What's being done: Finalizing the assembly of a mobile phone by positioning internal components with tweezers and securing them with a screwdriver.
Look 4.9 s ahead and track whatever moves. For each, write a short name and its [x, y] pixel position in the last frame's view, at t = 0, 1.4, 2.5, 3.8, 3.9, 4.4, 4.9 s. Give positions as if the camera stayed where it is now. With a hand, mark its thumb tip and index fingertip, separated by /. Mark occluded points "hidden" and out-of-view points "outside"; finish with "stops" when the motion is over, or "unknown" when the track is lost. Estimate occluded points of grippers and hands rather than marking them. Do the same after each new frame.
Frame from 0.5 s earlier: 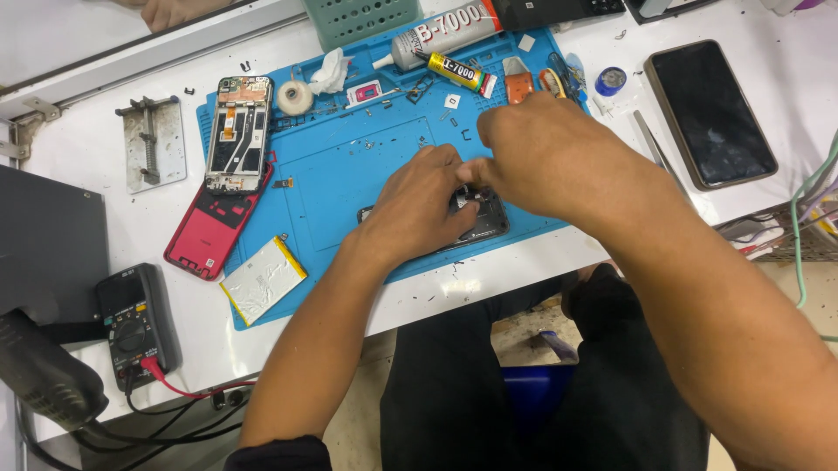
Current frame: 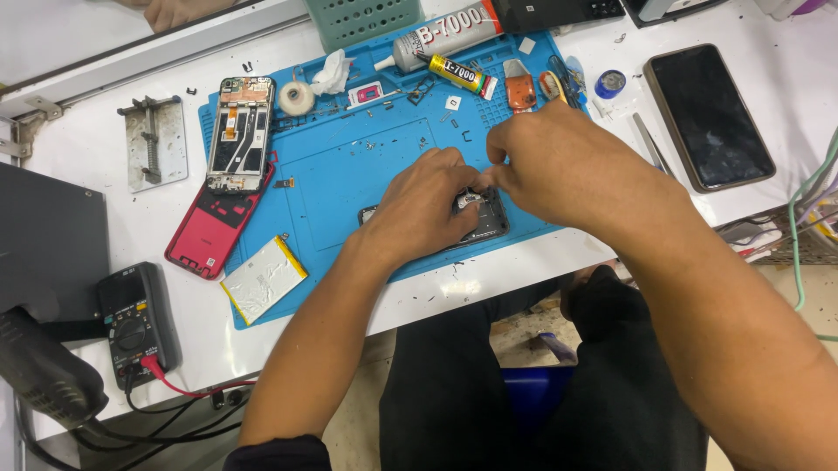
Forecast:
small precision screwdriver: [490, 187] [498, 181] hidden hidden hidden hidden [463, 179]
left hand: [475, 206]/[482, 193] [407, 142]/[411, 139] [414, 141]/[413, 156] [424, 179]/[435, 192] [428, 181]/[438, 191] [440, 191]/[452, 194] [444, 190]/[446, 204]
right hand: [507, 175]/[501, 171] [494, 186]/[488, 192] [468, 151]/[462, 150] [443, 170]/[472, 145] [463, 165]/[458, 154] [470, 165]/[462, 162] [480, 152]/[469, 161]

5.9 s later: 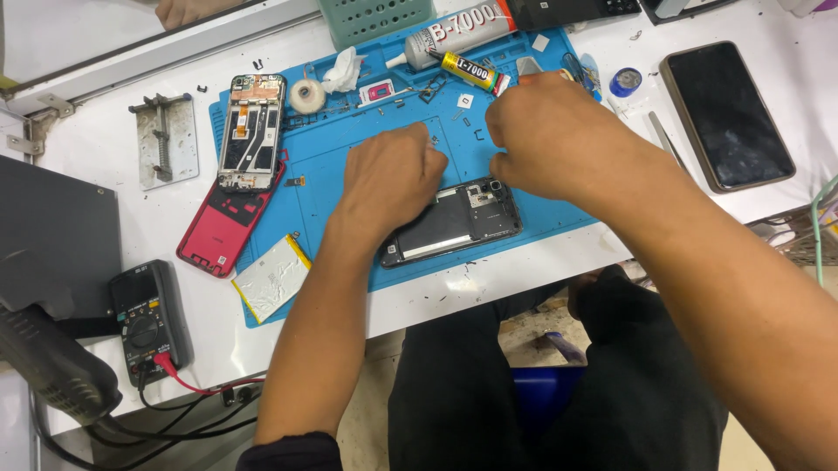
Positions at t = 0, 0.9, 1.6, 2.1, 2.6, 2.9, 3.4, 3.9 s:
small precision screwdriver: hidden hidden hidden hidden [488, 169] [493, 168] [513, 160] [540, 163]
left hand: [423, 152]/[414, 168] [436, 147]/[437, 144] [473, 179]/[487, 178] [466, 182]/[465, 190] [467, 177]/[485, 180] [468, 176]/[485, 183] [471, 175]/[487, 180] [477, 175]/[475, 189]
right hand: [507, 157]/[520, 152] [484, 162]/[481, 148] [508, 158]/[491, 147] [481, 161]/[501, 146] [502, 154]/[494, 146] [503, 153]/[506, 150] [519, 162]/[506, 157] [545, 167]/[526, 160]

